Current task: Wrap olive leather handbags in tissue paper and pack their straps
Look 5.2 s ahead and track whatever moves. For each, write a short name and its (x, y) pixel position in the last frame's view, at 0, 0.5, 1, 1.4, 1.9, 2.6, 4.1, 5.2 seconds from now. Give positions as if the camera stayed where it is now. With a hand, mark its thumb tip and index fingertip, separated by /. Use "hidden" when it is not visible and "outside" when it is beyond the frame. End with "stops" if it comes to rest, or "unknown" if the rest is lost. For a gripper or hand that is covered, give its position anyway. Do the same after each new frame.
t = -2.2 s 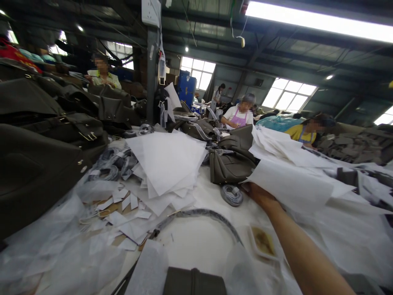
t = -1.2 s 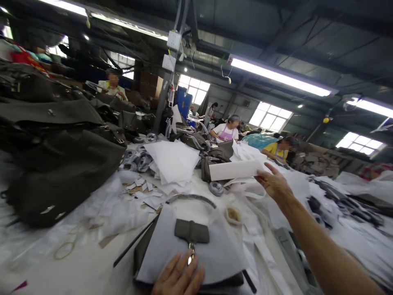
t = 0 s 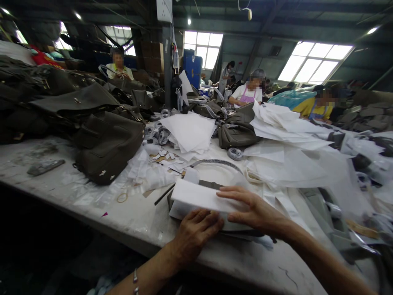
white rectangular foam pad: (209, 199) (207, 206) (207, 207) (210, 211) (213, 213) (213, 212) (211, 210) (204, 203)
left hand: (215, 230)/(224, 222) (212, 233)/(221, 224) (215, 226)/(226, 219) (217, 219)/(224, 206) (219, 218)/(222, 204) (218, 219)/(222, 208) (223, 229)/(227, 214) (213, 216)/(222, 208)
right hand: (230, 216)/(220, 194) (233, 225)/(217, 213) (231, 232)/(214, 220) (225, 209)/(219, 202) (231, 189)/(228, 185) (224, 191)/(229, 195) (243, 229)/(230, 215) (228, 218)/(227, 212)

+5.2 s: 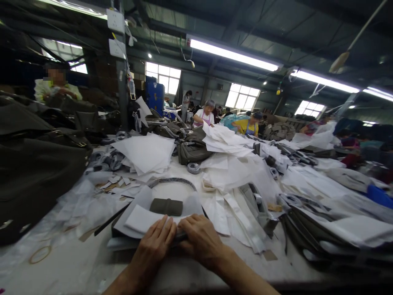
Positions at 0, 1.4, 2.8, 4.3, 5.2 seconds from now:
olive leather handbag with tissue lining: (165, 216) (165, 216) (165, 216) (162, 216) (153, 206)
white rectangular foam pad: (158, 224) (160, 223) (161, 226) (161, 225) (142, 211)
clear plastic strip: hidden (220, 212) (218, 177) (190, 216) (170, 195)
left hand: (167, 235)/(177, 223) (168, 236)/(177, 224) (169, 237)/(176, 225) (173, 239)/(183, 226) (140, 228)/(154, 216)
right hand: (182, 232)/(181, 226) (224, 233)/(225, 231) (222, 167)/(222, 172) (177, 177)/(187, 167) unknown

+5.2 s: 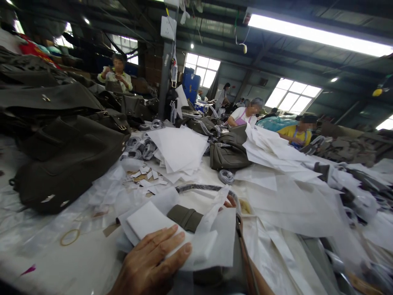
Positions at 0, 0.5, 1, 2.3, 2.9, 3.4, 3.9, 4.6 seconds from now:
olive leather handbag with tissue lining: (184, 231) (183, 231) (184, 238) (189, 242) (188, 242) (190, 246) (192, 247) (190, 250)
white rectangular foam pad: (171, 235) (171, 235) (179, 240) (183, 255) (183, 255) (184, 259) stops
clear plastic strip: (208, 223) (206, 224) (208, 286) outside outside outside outside outside
left hand: (165, 262)/(186, 252) (167, 263)/(187, 251) (181, 260)/(202, 251) outside/(212, 278) (212, 289)/(210, 284) outside/(221, 281) outside/(223, 287) outside/(224, 288)

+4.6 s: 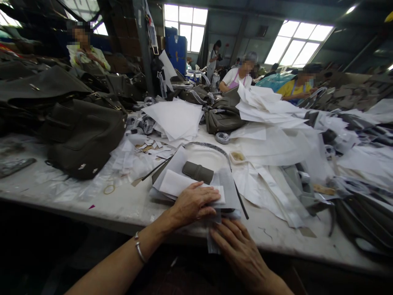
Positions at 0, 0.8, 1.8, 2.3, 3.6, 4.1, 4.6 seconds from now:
clear plastic strip: (214, 220) (216, 226) (213, 197) (212, 218) (217, 200) (217, 193) (218, 194)
left hand: (216, 212)/(220, 198) (212, 207)/(221, 200) (211, 199)/(214, 200) (211, 208)/(215, 208) (218, 216)/(224, 207) (214, 214)/(221, 203) (211, 213)/(222, 204)
right hand: (224, 245)/(212, 235) (224, 248)/(218, 250) (213, 193)/(215, 200) (215, 226)/(210, 234) (216, 194)/(216, 197) (227, 182)/(229, 180) unknown

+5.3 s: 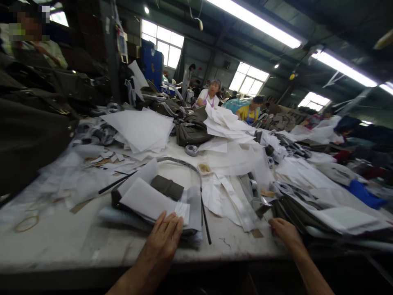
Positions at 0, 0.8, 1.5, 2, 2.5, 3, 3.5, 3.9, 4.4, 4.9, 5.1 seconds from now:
olive leather handbag with tissue lining: (161, 199) (159, 202) (162, 202) (160, 200) (161, 203) (176, 214) (175, 214) (174, 213) (174, 209) (175, 211) (175, 213)
white rectangular foam pad: (155, 206) (158, 208) (160, 208) (159, 207) (160, 210) (179, 223) (178, 223) (177, 221) (179, 217) (178, 220) (179, 220)
clear plastic strip: (182, 211) (189, 218) (187, 213) (187, 209) (185, 206) (202, 217) stops
left hand: (173, 233)/(184, 221) (176, 236)/(184, 221) (179, 237)/(184, 220) (180, 238)/(185, 221) (144, 188)/(144, 185) (144, 232)/(153, 206) (129, 242)/(146, 222) (134, 254)/(150, 218) (140, 225)/(150, 216) (141, 237)/(151, 218) (144, 230)/(153, 216)
right hand: (270, 217)/(272, 224) (182, 215)/(180, 211) (186, 185)/(188, 183) (173, 215)/(171, 205) (174, 230)/(168, 216) (165, 226)/(162, 208) (140, 251)/(151, 219) (161, 247)/(152, 215) (171, 230)/(159, 209) (169, 230)/(158, 215) (158, 233)/(157, 214)

